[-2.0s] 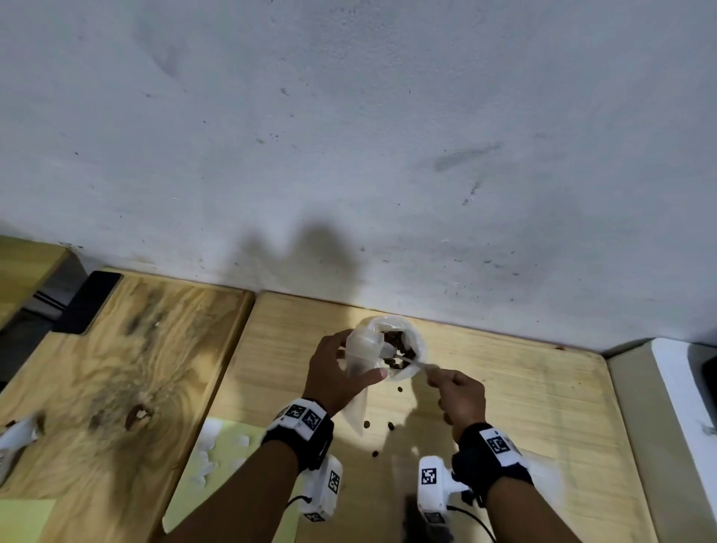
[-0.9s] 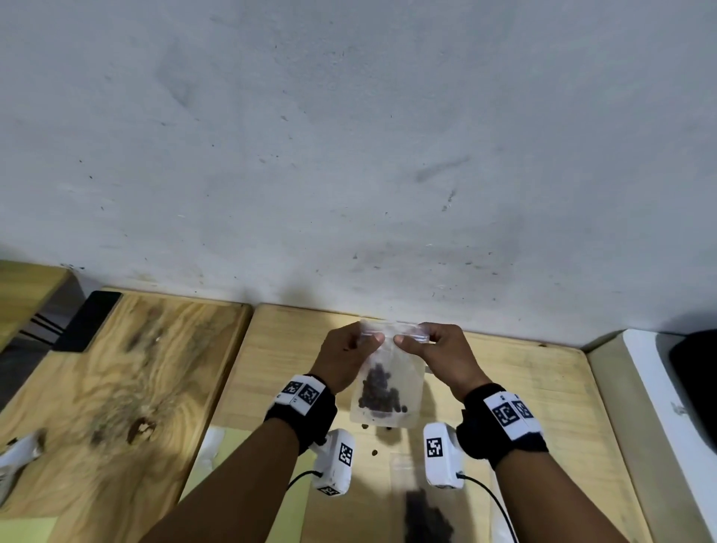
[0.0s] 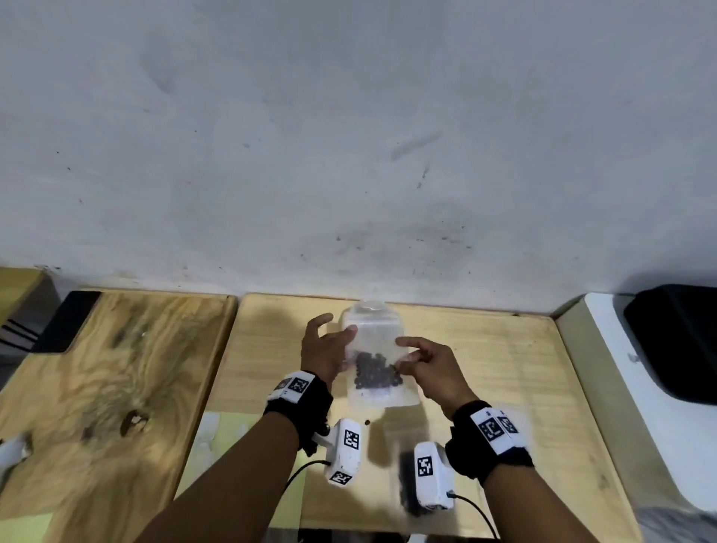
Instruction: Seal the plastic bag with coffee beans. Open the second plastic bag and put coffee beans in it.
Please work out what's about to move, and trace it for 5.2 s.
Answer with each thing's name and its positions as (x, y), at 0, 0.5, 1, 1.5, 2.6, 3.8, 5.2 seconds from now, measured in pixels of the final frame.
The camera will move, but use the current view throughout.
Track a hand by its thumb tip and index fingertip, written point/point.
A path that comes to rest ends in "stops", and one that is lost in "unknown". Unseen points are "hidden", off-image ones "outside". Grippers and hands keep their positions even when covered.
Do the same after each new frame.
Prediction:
clear zip plastic bag: (379, 364) (419, 463) (423, 469) stops
clear zip plastic bag: hidden (506, 440) (506, 440) (502, 451) (422, 367) (385, 333) (387, 330)
left hand: (356, 330)/(340, 319) (391, 459)/(404, 452) (432, 431)/(424, 420) (498, 436)/(486, 429) (427, 351)/(412, 362) (377, 320)/(375, 338) (398, 354)/(386, 302)
right hand: (401, 368)/(396, 347) (446, 475)/(435, 452) (486, 452)/(488, 432) (517, 461)/(531, 444) (435, 376)/(438, 368) (397, 330)/(401, 330) (398, 328)/(393, 327)

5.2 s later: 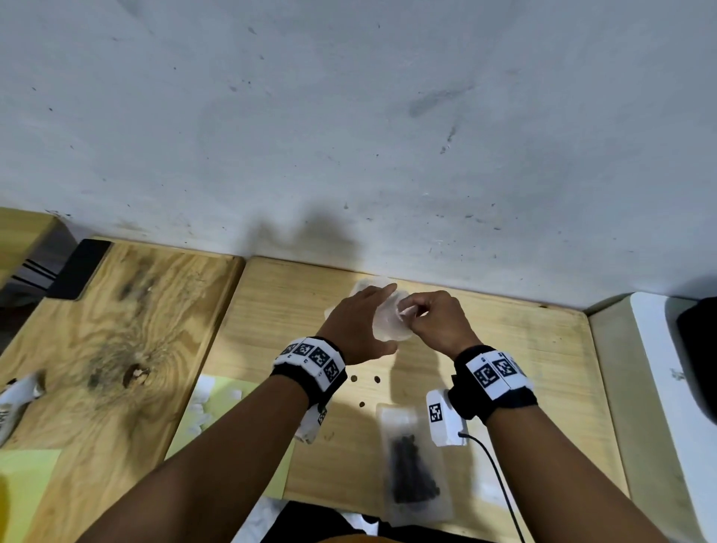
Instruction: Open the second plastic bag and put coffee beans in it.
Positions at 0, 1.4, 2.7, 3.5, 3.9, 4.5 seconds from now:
clear zip plastic bag: (389, 317) (362, 310) (360, 320) (371, 322) (371, 326) (363, 318)
metal spoon: hidden (414, 291) (413, 298) (416, 317) (418, 323) (426, 313)
left hand: (397, 344)/(392, 285) (373, 326)/(365, 295) (372, 334)/(354, 303) (382, 343)/(371, 309) (382, 344)/(374, 314) (373, 338)/(360, 302)
right hand: (401, 316)/(395, 315) (423, 297)/(433, 300) (420, 299)/(430, 307) (434, 312)/(439, 319) (426, 332)/(429, 337) (435, 323)/(450, 329)

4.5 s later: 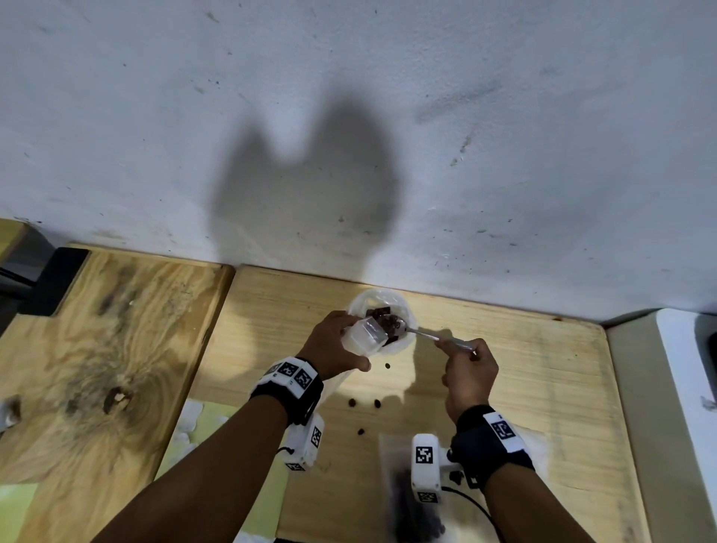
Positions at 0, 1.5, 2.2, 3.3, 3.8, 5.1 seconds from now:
clear zip plastic bag: (361, 341) (362, 348) (361, 346) (359, 344) (357, 345) (349, 350)
metal spoon: (430, 336) (412, 333) (421, 337) (431, 339) (421, 327) (409, 338)
right hand: (440, 344)/(457, 354) (416, 339)/(428, 350) (430, 335)/(441, 346) (446, 346)/(464, 355) (441, 329)/(464, 343) (413, 346)/(419, 352)

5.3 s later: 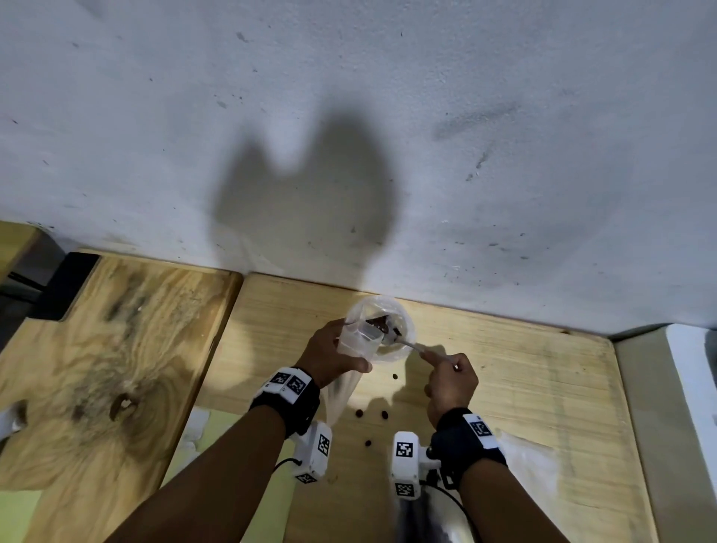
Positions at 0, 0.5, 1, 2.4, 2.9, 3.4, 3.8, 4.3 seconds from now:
clear zip plastic bag: (352, 360) (362, 356) (358, 359) (356, 393) (352, 386) (352, 384) (354, 389) (396, 475)
metal spoon: (419, 348) (440, 331) (430, 332) (410, 372) stops
left hand: (371, 369)/(356, 325) (378, 378)/(364, 327) (378, 383)/(360, 329) (345, 346)/(336, 347) (343, 335)/(341, 345) (330, 323)/(334, 333) (337, 369)/(341, 352) (373, 458)/(383, 439)
right hand: (426, 362)/(438, 365) (465, 336)/(480, 351) (453, 334)/(469, 342) (373, 352)/(383, 352) (373, 343)/(388, 356) (378, 361)/(393, 360) (378, 396)/(376, 357) (423, 489)/(420, 450)

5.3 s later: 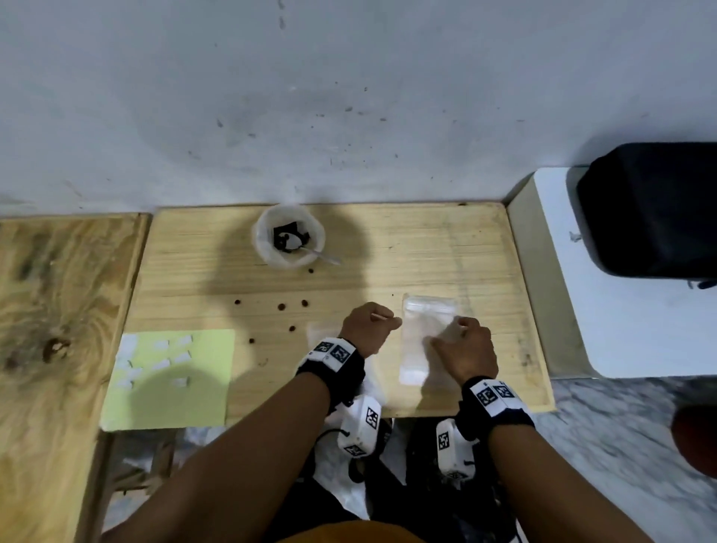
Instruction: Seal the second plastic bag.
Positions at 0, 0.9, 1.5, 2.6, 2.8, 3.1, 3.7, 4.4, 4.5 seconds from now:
clear zip plastic bag: (427, 339) (440, 333) (336, 311) (227, 282) (238, 291) (239, 298) (232, 276) (226, 276) (222, 277)
left hand: (401, 322)/(394, 320) (415, 324)/(418, 316) (331, 284)/(344, 282) (259, 261)/(258, 269) (262, 261)/(260, 277) (271, 268)/(255, 286) (285, 317)/(265, 225) (269, 304)/(261, 243) (262, 303)/(256, 245)
right hand: (430, 337)/(455, 321) (459, 337)/(466, 322) (380, 297)/(379, 288) (271, 269)/(275, 272) (291, 269)/(286, 268) (295, 259)/(296, 253) (270, 274)/(264, 262) (294, 268)/(266, 268) (290, 267)/(264, 267)

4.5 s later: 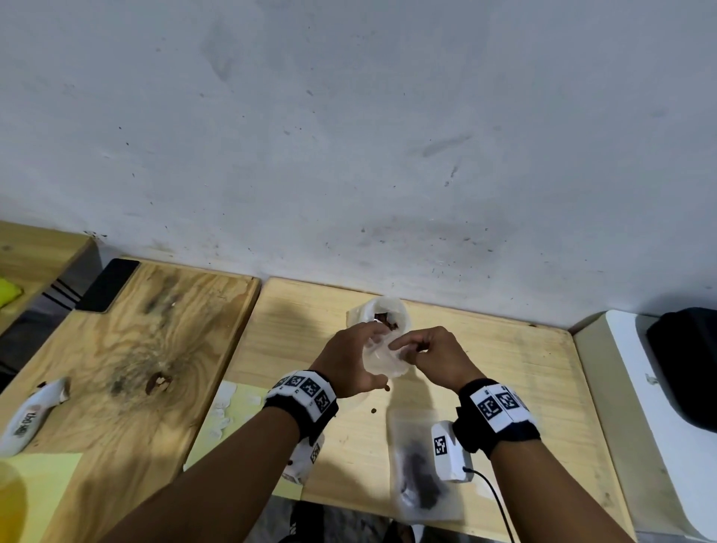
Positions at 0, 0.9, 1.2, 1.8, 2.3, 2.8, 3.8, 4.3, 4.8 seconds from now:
clear zip plastic bag: (383, 355) (361, 346) (364, 343) (361, 343) (364, 344) (362, 337) (367, 334) (372, 346) (363, 333)
metal spoon: hidden (401, 345) (409, 333) (419, 322) (411, 329) (425, 325) (411, 327) (412, 336) (418, 330)
left hand: (387, 382)/(387, 331) (384, 346)/(369, 313) (389, 332)/(374, 319) (380, 333)/(370, 316) (383, 341)/(380, 328) (376, 343)/(364, 313) (373, 346)/(370, 317) (375, 360)/(377, 332) (378, 339)/(369, 314)
right hand: (408, 355)/(391, 350) (409, 344)/(426, 339) (414, 334)/(420, 338) (428, 313)/(436, 322) (407, 325)/(421, 335) (439, 325)/(447, 327) (422, 319)/(429, 323) (408, 331)/(413, 335) (428, 333)/(437, 335)

